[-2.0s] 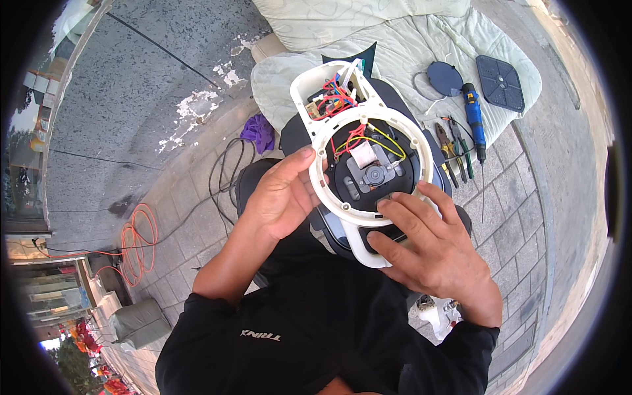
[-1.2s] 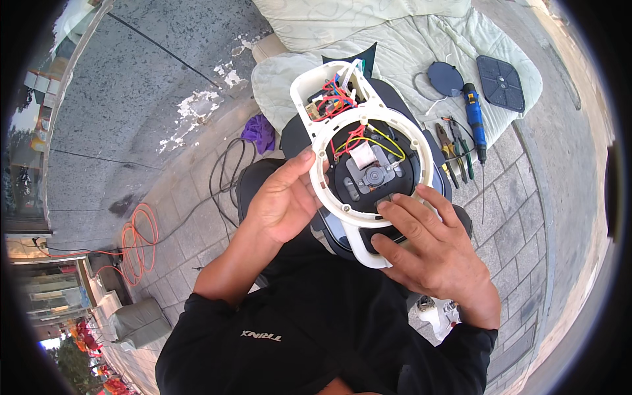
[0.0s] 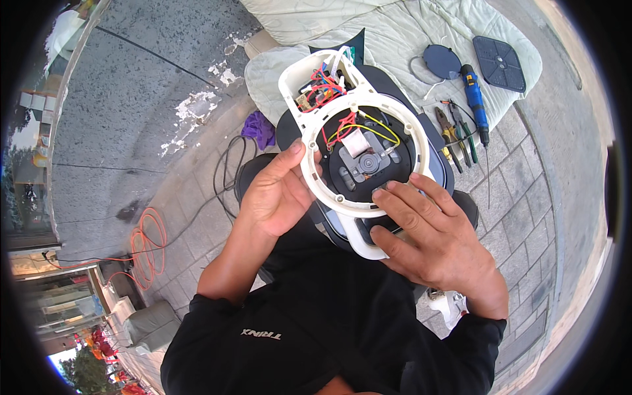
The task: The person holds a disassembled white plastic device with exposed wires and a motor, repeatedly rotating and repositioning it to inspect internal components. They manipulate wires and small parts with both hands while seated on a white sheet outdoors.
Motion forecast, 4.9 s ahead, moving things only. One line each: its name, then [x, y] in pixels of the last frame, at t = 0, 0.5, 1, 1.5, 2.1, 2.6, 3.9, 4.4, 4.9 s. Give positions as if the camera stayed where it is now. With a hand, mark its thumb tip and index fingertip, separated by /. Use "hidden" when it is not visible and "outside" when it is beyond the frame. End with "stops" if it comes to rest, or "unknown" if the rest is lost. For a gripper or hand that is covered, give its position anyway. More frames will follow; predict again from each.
left hand: [295, 143]/[311, 142] [296, 143]/[310, 141] [291, 143]/[309, 143] [293, 142]/[312, 140] [293, 143]/[313, 142] [295, 145]/[313, 141] [294, 148]/[311, 144] [288, 145]/[305, 144] [287, 153]/[300, 143]
right hand: [396, 255]/[389, 235] [408, 249]/[419, 213] [447, 171]/[432, 172] [432, 178]/[415, 178] [436, 181]/[416, 176] [431, 182]/[413, 180] [429, 198]/[419, 177] [426, 204]/[423, 182] [426, 201]/[419, 183]

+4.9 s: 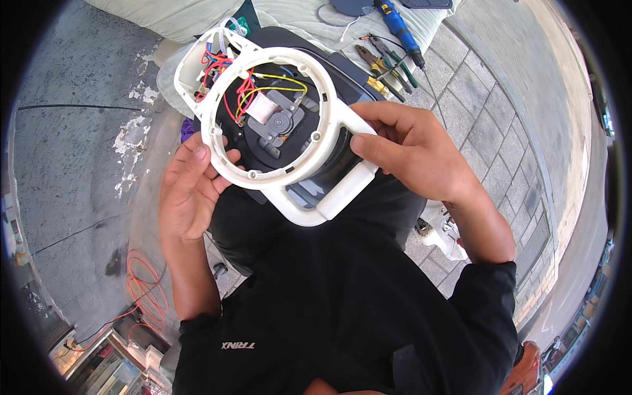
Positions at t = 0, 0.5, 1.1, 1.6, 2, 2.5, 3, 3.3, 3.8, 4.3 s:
disassembled white and black appliance with exposed wires and motor: [269, 111] [270, 112] [276, 113] [280, 112] [281, 114] [283, 118] [279, 115] [278, 114] [272, 116] [271, 120]
left hand: [200, 148]/[213, 132] [222, 149]/[231, 134] [242, 144]/[244, 133] [243, 143]/[246, 130] [247, 148]/[250, 133] [252, 154]/[255, 139] [252, 157]/[248, 140] [250, 156]/[246, 137] [235, 173]/[229, 148] [224, 181]/[218, 157]
right hand: [359, 142]/[348, 125] [373, 140]/[366, 114] [385, 131]/[378, 109] [388, 135]/[383, 111] [389, 139]/[384, 115] [391, 146]/[382, 121] [385, 149]/[378, 120] [383, 149]/[377, 122] [353, 112]/[349, 90] [343, 123]/[340, 91]

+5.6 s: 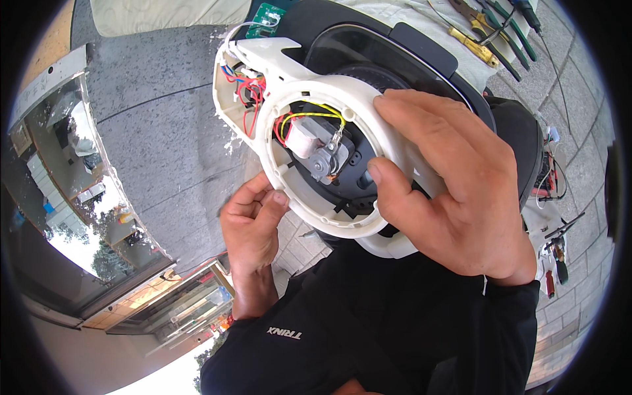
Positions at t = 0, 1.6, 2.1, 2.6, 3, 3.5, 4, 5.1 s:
disassembled white and black appliance with exposed wires and motor: [321, 136] [311, 115] [312, 112] [317, 106] [305, 113] [308, 120] [318, 110] [290, 123]
left hand: [280, 196]/[275, 170] [241, 79]/[257, 60] [245, 87]/[256, 67] [254, 77]/[264, 60] [245, 81]/[264, 59] [264, 91]/[264, 74] [299, 105]/[279, 69] [266, 79]/[273, 64]
right hand: [399, 173]/[392, 107] [407, 144]/[414, 77] [411, 143]/[420, 82] [411, 133]/[422, 72] [372, 113]/[394, 48] [278, 33]/[294, 8] [288, 25]/outside [267, 18]/outside

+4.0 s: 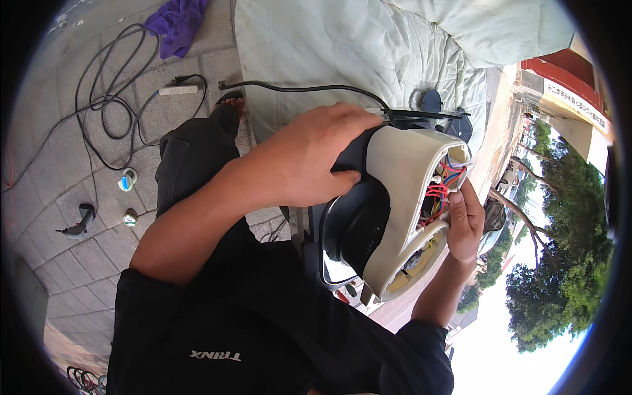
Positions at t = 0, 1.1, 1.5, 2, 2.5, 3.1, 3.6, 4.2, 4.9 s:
disassembled white and black appliance with exposed wires and motor: [380, 205] [385, 216] [383, 217] [377, 219] [373, 218] [385, 220] [406, 215] [401, 216] [393, 218]
left hand: [352, 170]/[377, 119] [391, 138]/[399, 130] [379, 132]/[402, 128] [376, 129]/[402, 126] [380, 129]/[403, 127] [417, 147]/[399, 121] [395, 156]/[386, 127] [397, 144]/[362, 105] [394, 109]/[360, 86]
right hand: [457, 194]/[450, 167] [470, 198]/[478, 185] [420, 214]/[431, 199] [412, 187]/[409, 196] [414, 181]/[416, 205] [396, 182]/[405, 204] [454, 184]/[448, 169] [449, 171]/[426, 151] [451, 176]/[428, 158]

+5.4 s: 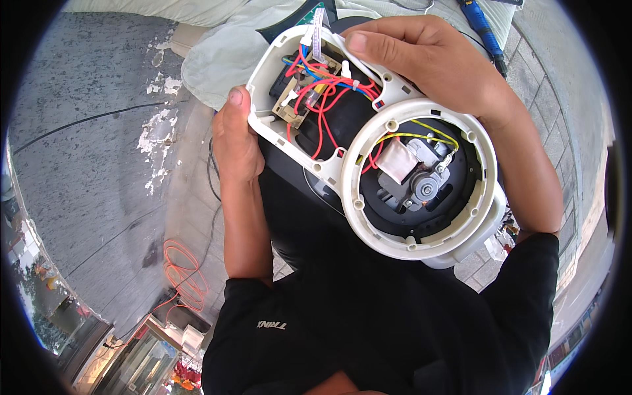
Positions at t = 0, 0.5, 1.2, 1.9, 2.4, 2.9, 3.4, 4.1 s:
disassembled white and black appliance with exposed wires and motor: [375, 148] [379, 156] [366, 151] [384, 155] [387, 148] [394, 155] [416, 171] [420, 167]
left hand: [230, 88]/[261, 75] [228, 96]/[246, 103] [215, 91]/[238, 82] [292, 166]/[295, 116] [305, 157]/[301, 113] [316, 190]/[279, 162] [404, 222]/[421, 217] [418, 217]/[433, 217]
right hand: [349, 43]/[342, 54] [466, 130]/[443, 107] [469, 128]/[449, 129] [460, 120]/[433, 110] [458, 107]/[424, 96] [444, 104]/[414, 92] [442, 100]/[409, 89] [465, 220]/[442, 221]

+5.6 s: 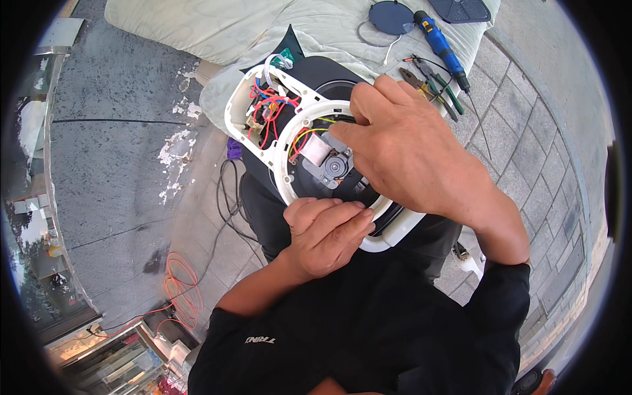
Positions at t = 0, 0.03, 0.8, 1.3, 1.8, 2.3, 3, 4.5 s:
left hand: [365, 224]/[369, 214] [365, 223]/[369, 212] [382, 217]/[384, 204] [381, 216]/[384, 206] [381, 215]/[388, 202] [387, 206]/[390, 194] [387, 204]/[393, 193] [384, 209]/[392, 194]
right hand: [371, 149]/[349, 134] [370, 146]/[349, 132] [369, 154]/[329, 121] [371, 143]/[328, 120] [371, 119]/[327, 111] [383, 115]/[345, 97] [375, 119]/[345, 97] [370, 162]/[339, 114]

